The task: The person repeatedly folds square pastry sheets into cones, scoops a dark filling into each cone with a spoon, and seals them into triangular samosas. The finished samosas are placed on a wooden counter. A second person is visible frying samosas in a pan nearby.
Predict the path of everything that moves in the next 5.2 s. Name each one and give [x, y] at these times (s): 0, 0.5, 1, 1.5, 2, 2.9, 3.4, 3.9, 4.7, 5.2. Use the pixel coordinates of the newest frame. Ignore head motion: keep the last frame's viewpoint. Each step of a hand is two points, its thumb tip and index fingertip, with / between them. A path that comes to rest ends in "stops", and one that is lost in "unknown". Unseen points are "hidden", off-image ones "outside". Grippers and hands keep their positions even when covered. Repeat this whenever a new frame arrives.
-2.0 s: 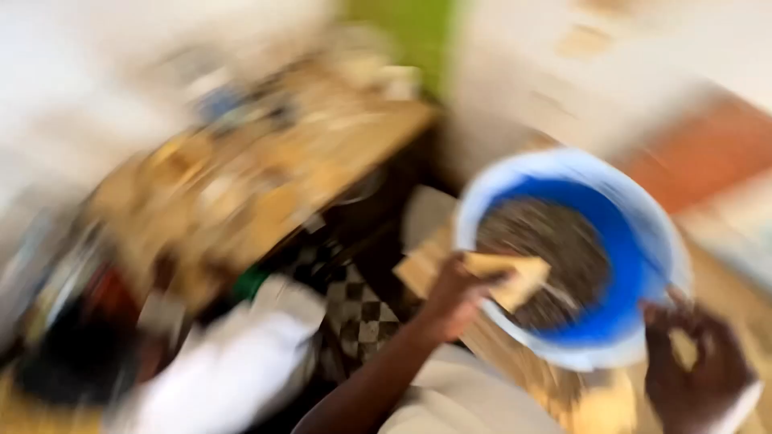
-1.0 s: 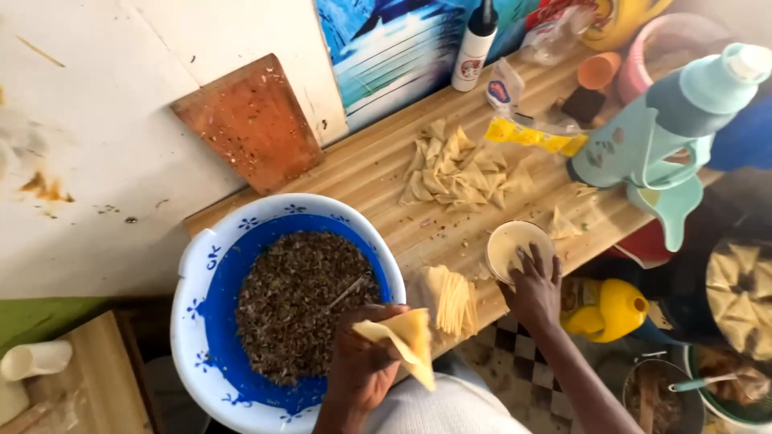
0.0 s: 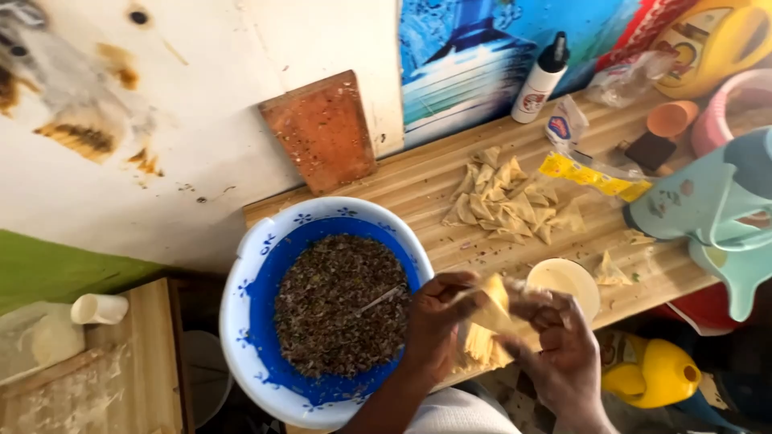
metal spoon: [376, 301] [376, 301] [376, 301] [376, 301] [376, 301] hidden hidden [378, 332] hidden hidden
samosa pastry wrapper: hidden hidden hidden [453, 293] [408, 319] [318, 373] [232, 405] [292, 344] [320, 362] [315, 330]
left hand: [476, 300]/[470, 279] [543, 237]/[529, 202] [470, 286]/[458, 252] [435, 362]/[437, 341] [409, 327]/[418, 305] [329, 421]/[324, 340] outside/[234, 369] [318, 371]/[269, 317] [339, 402]/[313, 328] [337, 369]/[341, 346]
right hand: [500, 344]/[522, 303] [527, 322]/[530, 294] [462, 329]/[461, 318] [451, 280]/[444, 266] [424, 308]/[425, 278] [329, 287]/[326, 279] [388, 304]/[372, 298] [376, 342]/[373, 328] [316, 335]/[304, 295] [358, 364]/[336, 314]

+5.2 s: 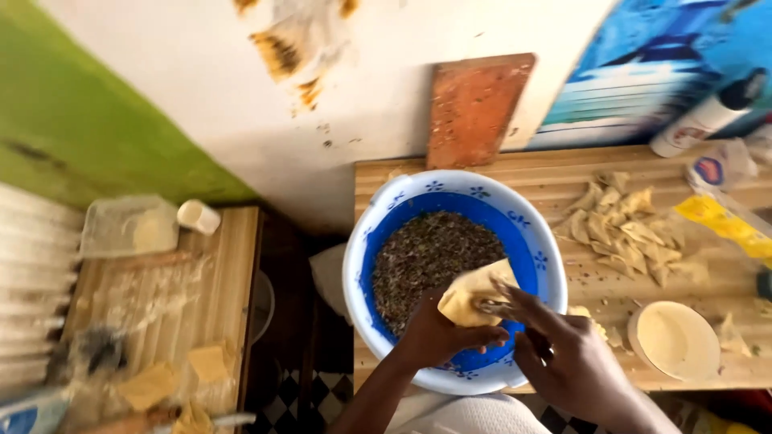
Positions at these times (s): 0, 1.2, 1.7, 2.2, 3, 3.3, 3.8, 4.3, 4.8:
samosa pastry wrapper: [478, 295] [555, 327] [422, 342] [449, 306] [636, 346] [619, 346] [682, 376] [617, 337] hidden
left hand: [502, 338]/[498, 318] [571, 357]/[573, 297] [445, 348]/[440, 311] [430, 332]/[425, 329] [641, 346]/[629, 326] [623, 350]/[613, 325] [661, 390]/[669, 343] [615, 335]/[609, 298] [706, 241]/[691, 236]
right hand: [520, 340]/[509, 286] [571, 346]/[568, 299] unknown

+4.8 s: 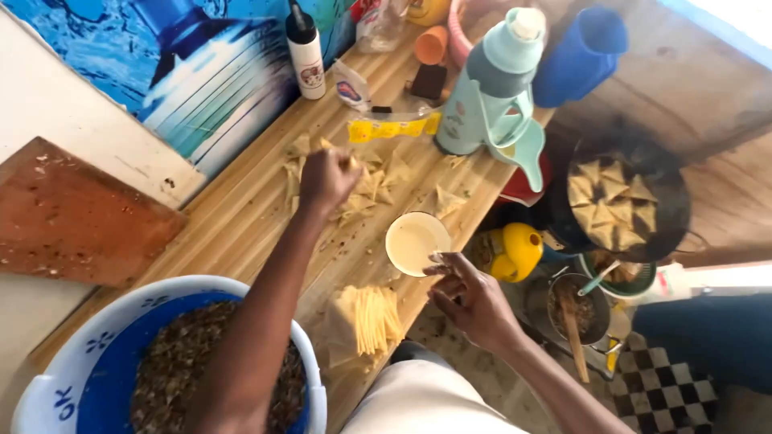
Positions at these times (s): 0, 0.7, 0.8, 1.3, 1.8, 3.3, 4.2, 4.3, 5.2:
metal spoon: [275, 345] [275, 345] [275, 345] [275, 345] hidden [276, 368] [272, 426] outside outside
samosa pastry wrapper: hidden hidden hidden [238, 386] outside outside outside outside outside
left hand: [363, 165]/[355, 167] [259, 355]/[241, 316] [258, 397]/[246, 365] [224, 419]/[241, 345] outside outside outside outside outside
right hand: [434, 292]/[435, 255] [351, 338]/[325, 318] [352, 328]/[328, 311] [277, 344]/[266, 317] outside/[187, 421] [284, 337]/[277, 337] [282, 394]/[280, 386] [257, 413]/[252, 399] outside/[236, 425]

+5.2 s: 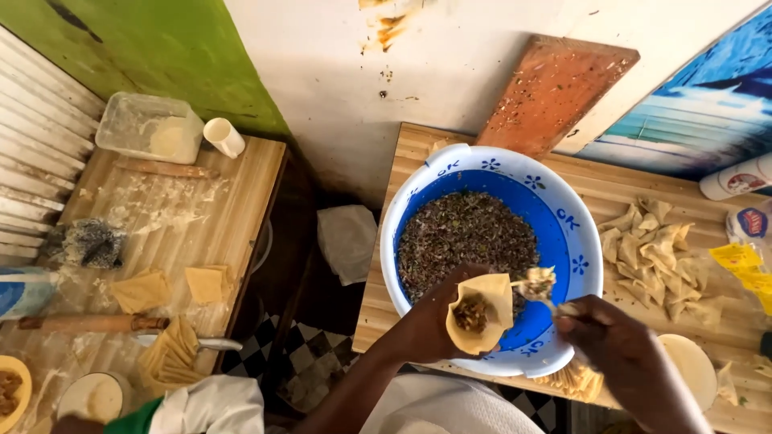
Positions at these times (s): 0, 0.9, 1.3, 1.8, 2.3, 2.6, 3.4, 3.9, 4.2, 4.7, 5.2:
samosa pastry wrapper: [480, 313] [512, 320] [525, 328] [599, 355] [653, 368] [600, 333] [595, 337] [664, 389] [615, 339] [727, 378] hidden
left hand: [495, 355]/[494, 275] [525, 361]/[531, 335] [535, 356]/[545, 346] [611, 394]/[615, 357] [632, 316]/[650, 325] [593, 326]/[594, 315] [602, 342]/[597, 317] [641, 411]/[664, 370] [596, 315]/[593, 304] [711, 389]/[694, 370] [708, 296]/[716, 269]
right hand: [559, 331]/[559, 306] [543, 368]/[537, 312] [555, 361]/[568, 328] [619, 379]/[623, 335] [678, 390]/[708, 358] [669, 391]/[684, 372] [744, 394]/[741, 378] outside/[705, 389] [625, 386]/[668, 382] [706, 416]/[753, 399] [597, 345]/[603, 312]

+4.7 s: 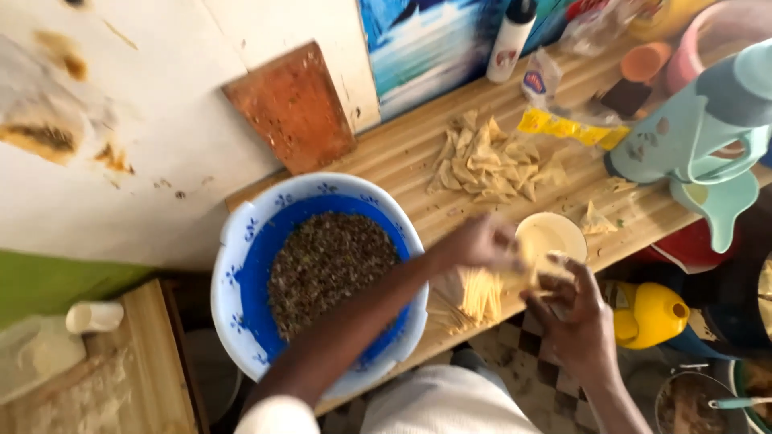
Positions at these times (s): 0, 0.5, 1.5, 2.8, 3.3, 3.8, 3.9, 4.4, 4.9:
samosa pastry wrapper: hidden hidden [409, 304] [271, 357] [245, 375] [289, 338] [295, 336] [281, 362] [288, 348]
left hand: [525, 270]/[515, 259] [494, 191]/[488, 164] [416, 316]/[422, 291] [307, 379]/[253, 328] [283, 401]/[215, 343] [318, 367]/[270, 307] [325, 369]/[281, 304] [314, 394]/[265, 328] [318, 377]/[274, 318]
right hand: [526, 298]/[547, 259] [447, 288]/[434, 260] [415, 287]/[414, 256] [381, 287]/[375, 267] [393, 310]/[389, 303] [361, 321]/[353, 309] [349, 327]/[342, 318] [388, 304]/[392, 299] [372, 307]/[361, 298]

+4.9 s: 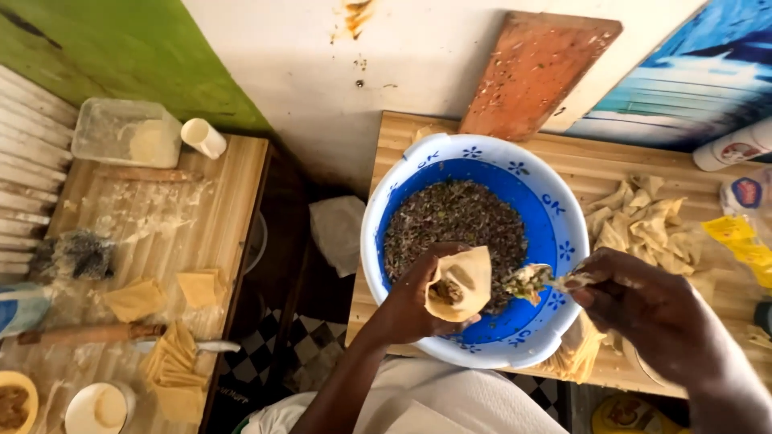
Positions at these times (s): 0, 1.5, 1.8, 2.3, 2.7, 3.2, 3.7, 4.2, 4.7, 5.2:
metal spoon: [539, 282] [492, 263] [492, 263] [492, 263] [492, 263] [492, 263] [492, 263] [492, 263] [492, 263] hidden
samosa pastry wrapper: [460, 286] [531, 301] [529, 328] [587, 319] [622, 303] [658, 343] [660, 340] [600, 307] [667, 334] hidden
left hand: [475, 328]/[462, 252] [543, 345]/[551, 269] [542, 385]/[571, 290] [592, 309]/[586, 304] [615, 303]/[604, 280] [639, 340]/[645, 307] [603, 334]/[656, 320] [580, 314]/[596, 294] [673, 331]/[671, 301] [678, 259]/[681, 252]
right hand: [584, 305]/[570, 289] [560, 303]/[586, 263] [552, 350]/[560, 310] [666, 352]/[682, 332] [633, 362]/[663, 346] outside [693, 410]/[712, 348] [587, 358]/[620, 313] [660, 361]/[704, 330] [651, 379]/[663, 339]

